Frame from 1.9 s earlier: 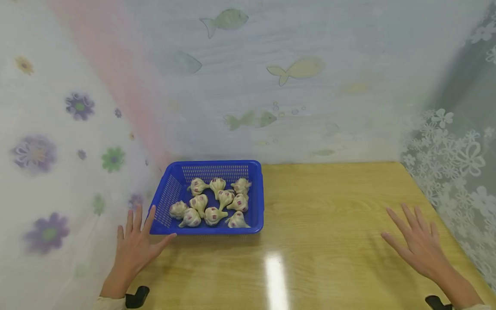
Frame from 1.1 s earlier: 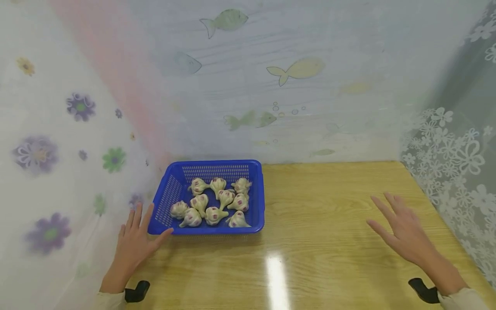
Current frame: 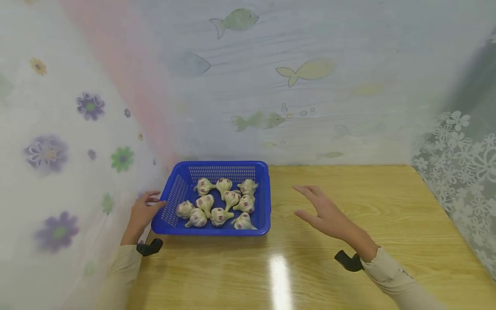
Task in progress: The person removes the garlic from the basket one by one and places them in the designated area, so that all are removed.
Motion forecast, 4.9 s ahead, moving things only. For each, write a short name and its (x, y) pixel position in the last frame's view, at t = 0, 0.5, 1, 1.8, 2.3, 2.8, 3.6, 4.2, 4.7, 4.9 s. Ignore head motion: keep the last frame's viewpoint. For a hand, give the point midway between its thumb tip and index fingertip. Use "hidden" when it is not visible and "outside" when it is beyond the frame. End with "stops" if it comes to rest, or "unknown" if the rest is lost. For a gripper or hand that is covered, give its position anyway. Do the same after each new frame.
white garlic bulb with purple marks: (246, 204) (246, 204) (246, 204) (246, 204) (246, 204) (243, 205) (239, 204) (239, 193) (244, 187) (248, 186)
right hand: (292, 200) (273, 197) (258, 198) (240, 194) (241, 199) (241, 203) (236, 203) (234, 192) (242, 180) (246, 179)

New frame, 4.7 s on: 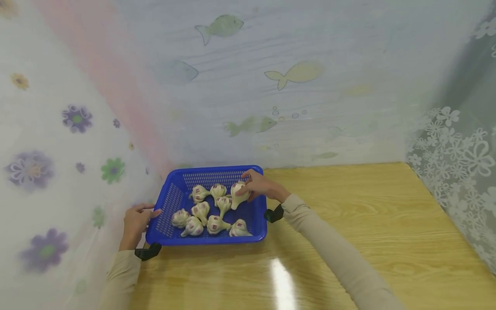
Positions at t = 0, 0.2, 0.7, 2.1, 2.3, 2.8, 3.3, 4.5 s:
white garlic bulb with purple marks: (239, 192) (243, 191) (255, 185) (274, 187) (275, 189) (277, 192) (278, 193) (281, 193)
right hand: (237, 185) (240, 184) (252, 179) (272, 182) (272, 184) (274, 187) (275, 188) (280, 187)

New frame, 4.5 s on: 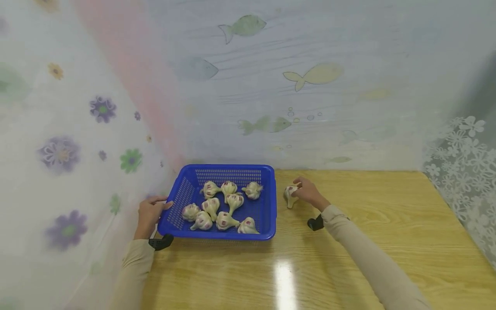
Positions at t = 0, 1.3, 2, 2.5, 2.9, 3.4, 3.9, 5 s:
right hand: (290, 188) (286, 181) (266, 186) (255, 192) (247, 202) (240, 211) (239, 220) (239, 216)

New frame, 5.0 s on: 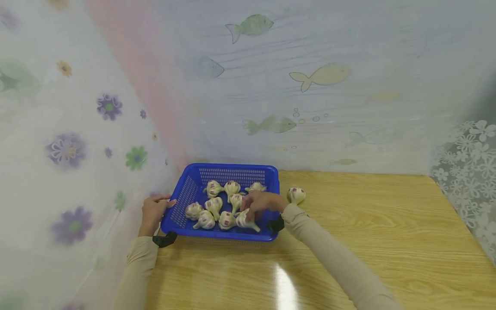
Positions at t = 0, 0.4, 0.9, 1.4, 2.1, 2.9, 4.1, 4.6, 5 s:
white garlic bulb with purple marks: (246, 220) (247, 214) (248, 209) (251, 205) (256, 200) (265, 198) (282, 193) (291, 193) (298, 193)
right hand: (242, 217) (243, 210) (243, 205) (245, 201) (252, 197) (262, 193) (279, 189) (288, 187) (296, 188)

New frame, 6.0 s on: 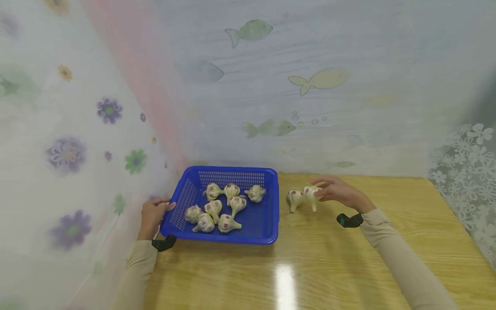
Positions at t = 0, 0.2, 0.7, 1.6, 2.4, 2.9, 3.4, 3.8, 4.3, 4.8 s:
right hand: (311, 188) (316, 188) (318, 191) (316, 193) (319, 185) (311, 179) (294, 179) (281, 180) (267, 181) (257, 183)

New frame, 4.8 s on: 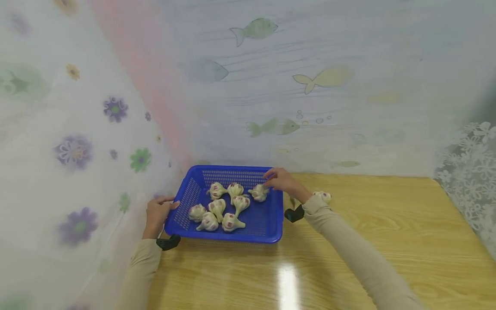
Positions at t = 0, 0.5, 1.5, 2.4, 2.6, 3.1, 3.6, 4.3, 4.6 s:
white garlic bulb with purple marks: (259, 193) (259, 193) (254, 193) (254, 186) (256, 184) (262, 181) (270, 179) (288, 180) (294, 182)
right hand: (261, 182) (253, 187) (251, 189) (252, 183) (253, 181) (258, 177) (267, 175) (284, 176) (290, 177)

